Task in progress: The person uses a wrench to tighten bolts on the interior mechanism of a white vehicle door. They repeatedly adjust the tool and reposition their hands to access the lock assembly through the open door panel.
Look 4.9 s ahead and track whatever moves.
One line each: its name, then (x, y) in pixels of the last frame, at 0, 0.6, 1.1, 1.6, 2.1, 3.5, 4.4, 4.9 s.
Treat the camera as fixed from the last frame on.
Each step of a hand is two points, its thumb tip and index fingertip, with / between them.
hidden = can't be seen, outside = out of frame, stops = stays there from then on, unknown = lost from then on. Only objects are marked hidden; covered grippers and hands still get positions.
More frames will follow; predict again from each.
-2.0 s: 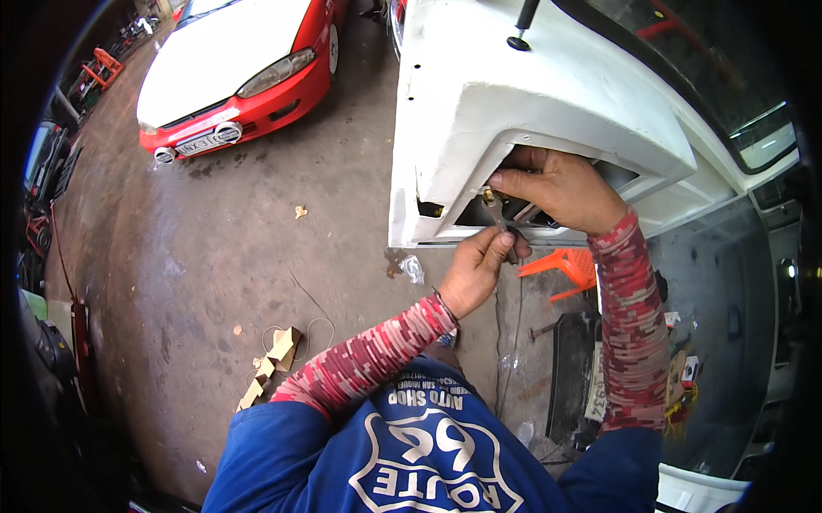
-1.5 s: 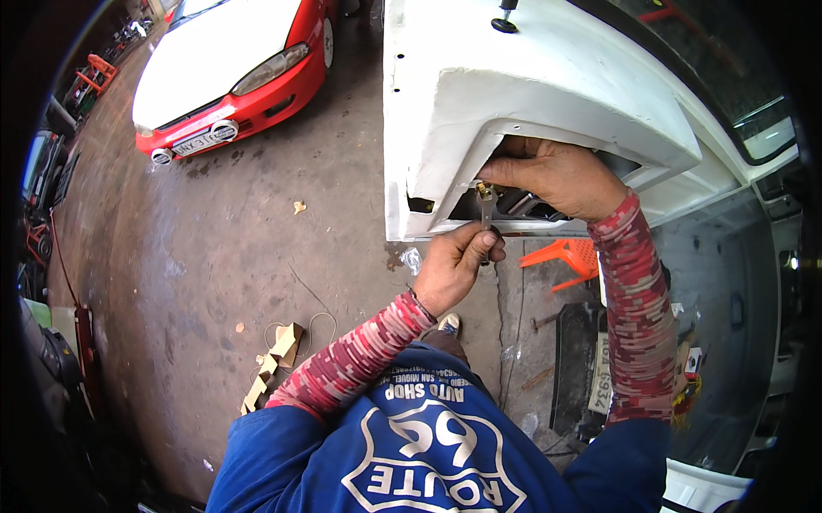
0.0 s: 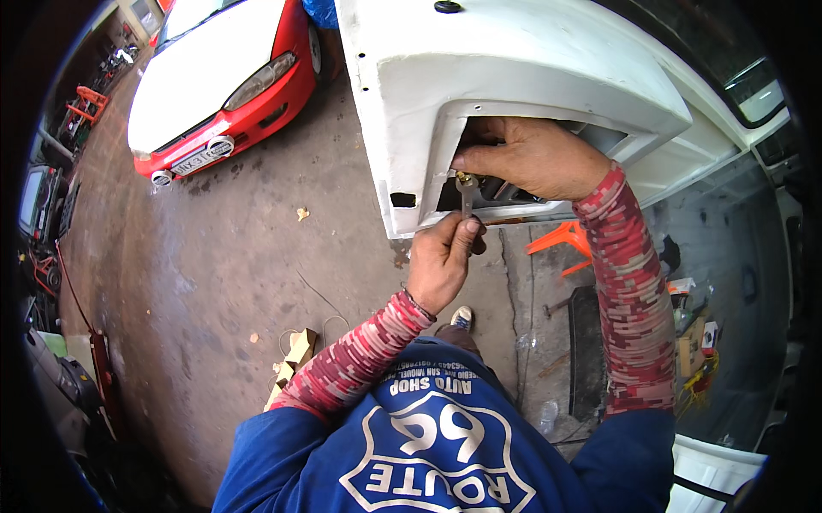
silver combination wrench: (467, 208) (439, 209) (416, 208) (428, 235) (437, 226) (445, 220) (409, 202) (419, 197)
left hand: (476, 222)/(478, 236) (434, 230)/(421, 238) (389, 236)/(376, 232) (425, 262)/(429, 268) (445, 239)/(456, 248) (442, 231)/(447, 248) (372, 234)/(371, 231) (396, 223)/(384, 225)
right hand: (458, 160)/(447, 148) (458, 160)/(451, 149) (458, 168)/(449, 152) (445, 166)/(443, 158) (427, 172)/(430, 167) (451, 177)/(451, 176) (448, 163)/(460, 178) (468, 150)/(485, 160)

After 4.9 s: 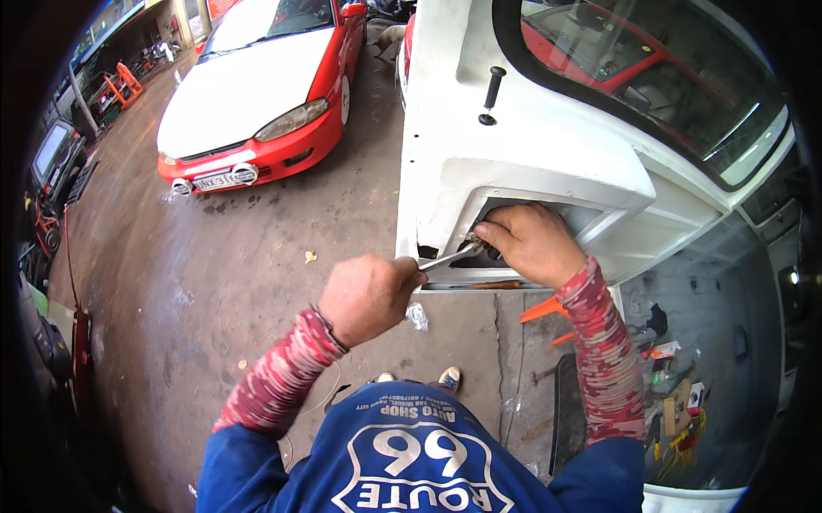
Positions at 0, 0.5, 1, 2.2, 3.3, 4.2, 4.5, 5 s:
silver combination wrench: (439, 262) (460, 252) (461, 256) (460, 249) (364, 301) (305, 256) (320, 243) (335, 197)
white vehicle door: (539, 147) (539, 147) (539, 147) (539, 147) (539, 147) (546, 151) (543, 149) (534, 174)
black door handle and lock assembly: (497, 250) (517, 233) (513, 228) (509, 225) (501, 237) (530, 243) (529, 241) (537, 246)
left hand: (420, 280)/(408, 280) (454, 268)/(441, 280) (441, 274)/(436, 273) (442, 264)/(435, 270) (356, 311)/(345, 325) (319, 263)/(327, 267) (335, 249)/(341, 265) (351, 192)/(354, 226)
right hand: (483, 229)/(494, 237) (498, 241)/(502, 224) (496, 242)/(502, 227) (490, 242)/(504, 222) (500, 253)/(503, 214) (504, 265)/(547, 255) (500, 249)/(540, 275) (502, 253)/(543, 262)

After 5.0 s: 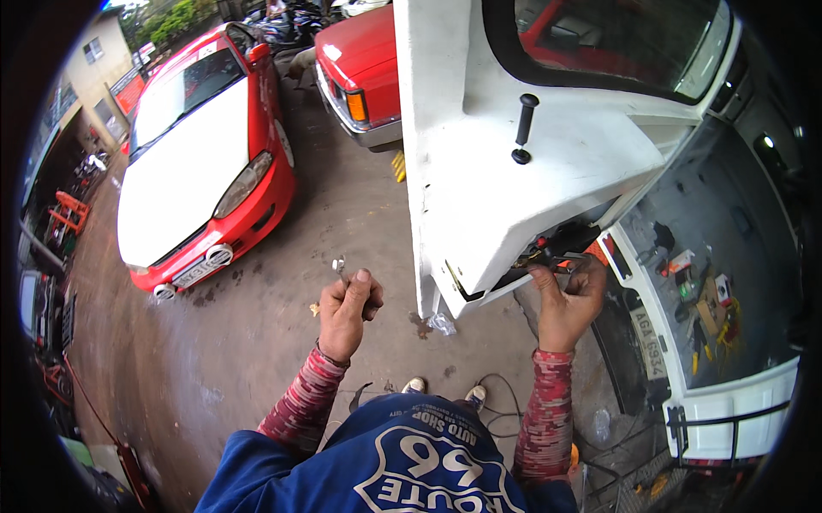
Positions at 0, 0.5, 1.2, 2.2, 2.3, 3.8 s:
silver combination wrench: (345, 280) (332, 264) (333, 270) (357, 277) stops
white vehicle door: (539, 180) (556, 190) (505, 157) stops
black door handle and lock assembly: (563, 249) (587, 267) (528, 233) stops
black door lock knob: (525, 122) (525, 122) (522, 122) (518, 143) (517, 146) (533, 143)
left hand: (361, 270)/(377, 300) (346, 259)/(357, 289) (345, 264)/(354, 293) (366, 276)/(367, 304) (364, 277)/(365, 306) (366, 283)/(369, 309)
right hand: (532, 268)/(571, 260) (542, 278)/(590, 258) (533, 108)/(532, 90) (520, 134)/(516, 126) (521, 134)/(517, 125) (541, 172)/(545, 129)

